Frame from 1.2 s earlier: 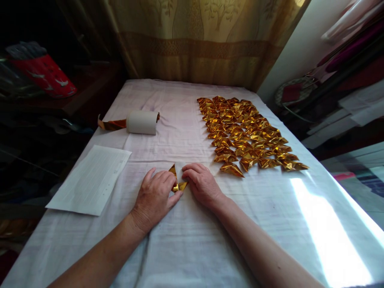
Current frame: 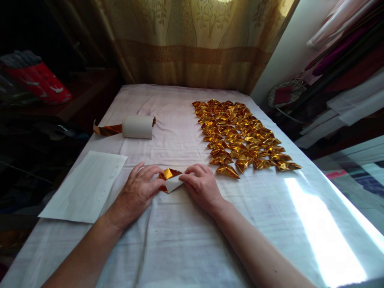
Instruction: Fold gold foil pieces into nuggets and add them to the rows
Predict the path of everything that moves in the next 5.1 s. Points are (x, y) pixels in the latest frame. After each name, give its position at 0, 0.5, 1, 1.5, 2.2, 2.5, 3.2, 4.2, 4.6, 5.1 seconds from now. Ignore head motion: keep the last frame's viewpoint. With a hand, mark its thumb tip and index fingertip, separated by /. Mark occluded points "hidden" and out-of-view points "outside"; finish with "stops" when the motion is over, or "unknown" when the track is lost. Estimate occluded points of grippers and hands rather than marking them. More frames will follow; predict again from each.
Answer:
left hand: (158, 185)/(165, 186) (172, 195)/(175, 190) (174, 189)/(175, 190) (171, 190)/(173, 187) (171, 193)/(180, 185) (169, 192)/(178, 184) (171, 198)/(178, 186) (163, 192)/(163, 195) (154, 189)/(156, 187) (159, 187)/(159, 185)
right hand: (185, 179)/(179, 179) (179, 191)/(175, 190) (177, 185)/(176, 183) (181, 182)/(181, 178) (180, 179)/(179, 178) (179, 178)/(179, 177) (180, 177)/(179, 176) (181, 177)/(178, 175) (181, 181)/(174, 179) (176, 191)/(171, 178)

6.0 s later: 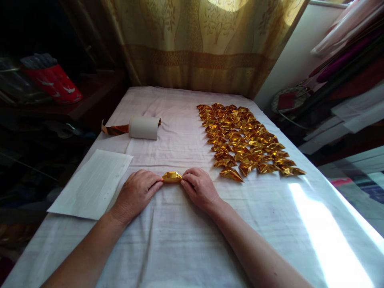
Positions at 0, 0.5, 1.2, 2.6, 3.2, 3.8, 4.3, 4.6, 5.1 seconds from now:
gold foil nugget: (172, 177) (171, 176) (168, 176) (177, 185) (182, 186) (180, 168) (176, 145) (176, 139) (178, 139)
left hand: (162, 183)/(161, 182) (159, 178)/(160, 177) (160, 180)/(166, 175) (171, 186)/(171, 183) (179, 185)/(177, 180) (175, 169)/(173, 170) (167, 145)/(165, 151) (170, 142)/(166, 147) (169, 148)/(168, 149)
right hand: (182, 181)/(180, 182) (182, 175)/(181, 175) (170, 189)/(169, 170) (181, 186)/(180, 183) (189, 180)/(188, 188) (190, 167)/(190, 172) (185, 144)/(182, 149) (184, 140)/(182, 141) (184, 145)/(182, 143)

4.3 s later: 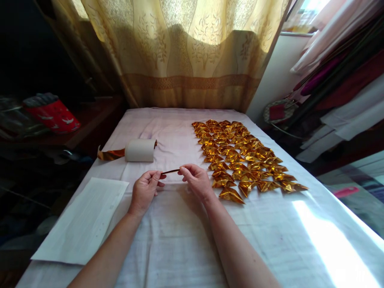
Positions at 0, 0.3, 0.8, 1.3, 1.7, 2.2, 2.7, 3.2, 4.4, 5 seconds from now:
gold foil nugget: (171, 171) (172, 165) (174, 167) (171, 168) (170, 168) (170, 169) (169, 169) (170, 170) (185, 130) (185, 130)
left hand: (162, 170)/(161, 175) (165, 166)/(163, 169) (166, 171)/(164, 171) (161, 171)/(162, 168) (160, 170)/(162, 167) (160, 171)/(162, 167) (160, 171)/(163, 168) (161, 170)/(163, 167) (141, 161)/(147, 169) (137, 161)/(145, 167)
right hand: (180, 168)/(179, 172) (180, 163)/(179, 163) (181, 167)/(179, 164) (180, 167)/(176, 165) (180, 167)/(175, 166) (179, 168)/(174, 168) (178, 168)/(173, 168) (180, 170)/(177, 171) (152, 154)/(154, 138) (150, 156)/(149, 146)

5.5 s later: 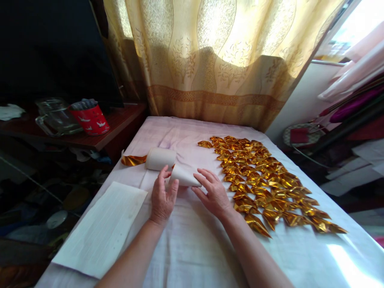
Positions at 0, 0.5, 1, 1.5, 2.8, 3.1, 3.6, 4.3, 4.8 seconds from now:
gold foil sheet with white backing: (185, 175) (190, 190) (193, 197) (190, 217) (190, 213) (191, 211) stops
left hand: (175, 180)/(167, 168) (182, 182)/(176, 171) (190, 192)/(188, 189) (185, 197)/(184, 190) (185, 205)/(185, 205) (185, 203)/(185, 203) (184, 202)/(181, 203) (186, 198)/(180, 201) (186, 199)/(180, 202)
right hand: (194, 186)/(192, 175) (210, 202)/(202, 186) (205, 209)/(195, 203) (206, 233)/(200, 234) (199, 208)/(194, 193) (205, 204)/(204, 207) (206, 203)/(205, 208) (209, 200)/(209, 207) (210, 200)/(210, 208)

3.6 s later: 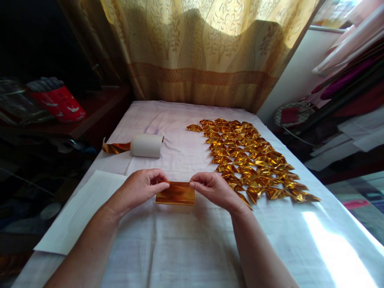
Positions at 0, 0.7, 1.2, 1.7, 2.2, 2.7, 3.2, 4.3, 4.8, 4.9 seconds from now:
left hand: (168, 185)/(166, 186) (169, 182)/(164, 185) (169, 182)/(165, 186) (173, 185)/(171, 181) (172, 184)/(172, 179) (177, 188)/(174, 187) (176, 190)/(173, 188) (178, 201)/(175, 189) (176, 201)/(174, 189) (180, 200)/(175, 189)
right hand: (191, 185)/(190, 189) (193, 182)/(194, 188) (193, 181)/(194, 189) (194, 182)/(195, 190) (193, 181)/(195, 186) (194, 184)/(190, 189) (186, 186)/(186, 188) (180, 200)/(186, 192) (199, 203)/(192, 197) (199, 203)/(192, 197)

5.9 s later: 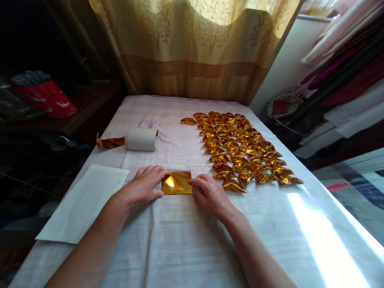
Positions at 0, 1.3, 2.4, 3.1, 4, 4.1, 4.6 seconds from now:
left hand: (159, 191)/(170, 177) (187, 226)/(187, 197) (165, 189)/(165, 192) (166, 183)/(159, 190) (166, 182)/(159, 189) (166, 182)/(159, 188) (187, 209)/(186, 189)
right hand: (194, 189)/(187, 185) (188, 215)/(187, 191) (189, 191)/(187, 190) (190, 183)/(191, 187) stops

